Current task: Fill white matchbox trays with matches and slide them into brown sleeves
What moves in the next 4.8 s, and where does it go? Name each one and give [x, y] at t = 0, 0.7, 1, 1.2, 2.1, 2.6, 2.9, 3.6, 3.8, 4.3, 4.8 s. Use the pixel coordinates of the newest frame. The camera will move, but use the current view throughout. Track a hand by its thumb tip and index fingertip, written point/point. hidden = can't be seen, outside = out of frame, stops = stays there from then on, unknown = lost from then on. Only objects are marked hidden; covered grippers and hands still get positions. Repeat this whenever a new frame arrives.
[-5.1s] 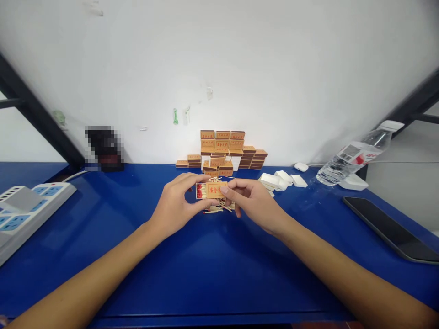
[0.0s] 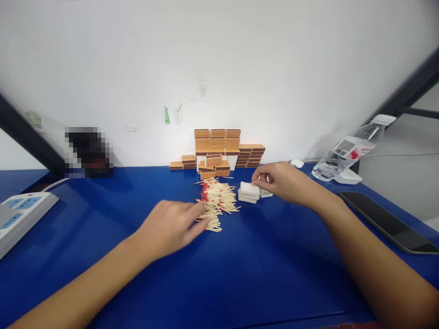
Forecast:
brown matchbox sleeve: [188, 158] [188, 158] [181, 159] [211, 185] [232, 178] [247, 142] stops
white matchbox tray: hidden hidden hidden hidden [203, 189] [205, 194] [205, 196] [211, 201] [212, 203] [211, 202] [212, 206]
bunch of red-tipped matches: hidden hidden hidden hidden [204, 188] [205, 192] [206, 195] [211, 201] [212, 204] [212, 209] [213, 217]
left hand: [207, 218]/[202, 216] [192, 163]/[186, 158] [186, 168]/[179, 158] [213, 196]/[206, 178] [207, 199]/[203, 181] [210, 204]/[203, 187] [210, 205]/[203, 187] [214, 212]/[208, 190] [218, 231]/[206, 229] [207, 226]/[202, 223] [210, 226]/[199, 221]
right hand: [254, 182]/[255, 185] [251, 176]/[251, 181] [248, 172]/[247, 177] [225, 187]/[222, 189] [234, 173]/[236, 182] [248, 138]/[256, 143] [248, 140]/[252, 147] [212, 196]/[218, 207] [211, 198]/[217, 206] [215, 205]/[216, 206] [211, 212]/[217, 209]

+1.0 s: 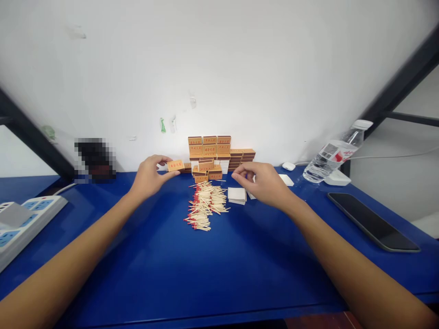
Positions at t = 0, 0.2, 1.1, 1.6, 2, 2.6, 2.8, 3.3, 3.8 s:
brown matchbox sleeve: [176, 165] [196, 189] [217, 182] [237, 148] [236, 148] stops
white matchbox tray: hidden hidden [193, 192] [194, 196] [194, 198] [200, 203] [201, 205] stops
bunch of red-tipped matches: hidden hidden [194, 191] [194, 195] [195, 197] [200, 203] [201, 206] [203, 210] [203, 217]
left hand: [181, 173]/[174, 164] [200, 198]/[194, 182] [197, 201]/[192, 185] [198, 205]/[192, 190] [199, 207]/[192, 190] [202, 213]/[197, 193] [205, 230]/[196, 228] [198, 226]/[194, 223] [200, 225]/[190, 221]
right hand: [234, 176]/[234, 180] [209, 190]/[209, 192] [219, 178]/[223, 185] [238, 144]/[246, 148] [239, 146]/[243, 153] [201, 198]/[208, 208] [200, 200]/[207, 207] [205, 207]/[206, 208] [200, 213]/[207, 210]

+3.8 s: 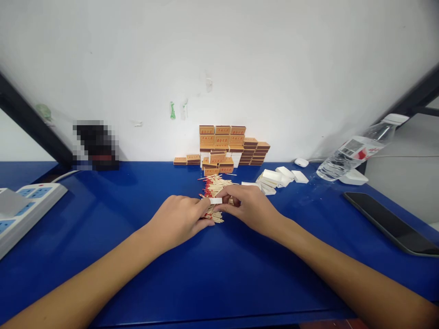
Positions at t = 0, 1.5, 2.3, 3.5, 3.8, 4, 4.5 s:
white matchbox tray: [215, 201] [274, 138] [293, 177] [306, 185] [309, 187] stops
left hand: [212, 220]/[201, 215] [217, 228]/[207, 223] [218, 228]/[206, 223] [218, 225]/[204, 221] [219, 224]/[204, 221] [219, 226]/[203, 222] [215, 222]/[201, 219]
right hand: [214, 207]/[220, 204] [275, 131]/[280, 146] [287, 174]/[308, 185] unknown

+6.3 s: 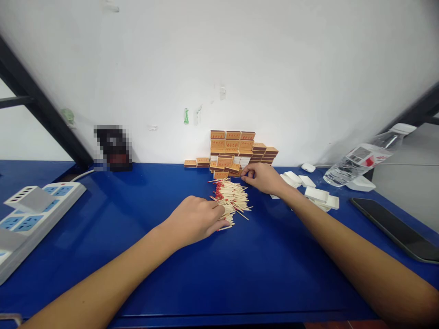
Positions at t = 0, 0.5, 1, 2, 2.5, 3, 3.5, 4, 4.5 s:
left hand: [229, 222]/[214, 219] [228, 221]/[214, 219] [211, 173]/[205, 169] [223, 170]/[212, 170] [223, 166]/[213, 170] [224, 169]/[214, 170] [224, 165]/[216, 165] [224, 161]/[222, 164] [225, 162]/[222, 166]
right hand: [244, 178]/[242, 179] [237, 180]/[241, 184] [238, 170]/[244, 170] [240, 169]/[242, 173] [240, 168]/[243, 168] [241, 168]/[243, 168] [238, 162]/[243, 161] [239, 162]/[237, 163] [238, 160]/[237, 163]

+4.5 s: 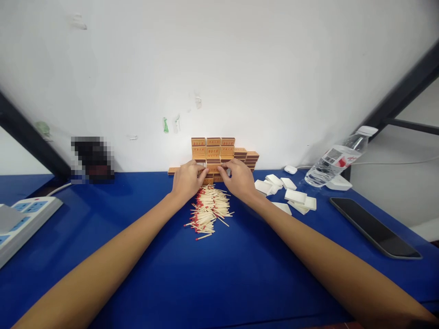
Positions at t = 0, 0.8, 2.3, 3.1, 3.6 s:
brown matchbox: [208, 180] [206, 181] [197, 182] [176, 167] [181, 154]
left hand: [206, 169]/[205, 173] [200, 181]/[196, 181] [194, 184]/[190, 182] [184, 170]/[179, 169] [181, 157]/[175, 159]
right hand: [220, 167]/[220, 169] [221, 182]/[221, 189] [222, 183]/[222, 189] [226, 180]/[224, 185] [228, 180]/[230, 185]

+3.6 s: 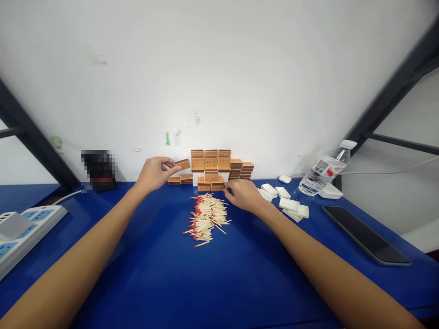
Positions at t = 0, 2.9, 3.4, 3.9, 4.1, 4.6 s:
brown matchbox: [182, 164] [212, 145] stops
left hand: [183, 168]/[176, 170] [199, 156]/[191, 159] [204, 159]/[190, 160] [204, 160]/[191, 159] [204, 160]/[191, 159] [204, 160]/[190, 163]

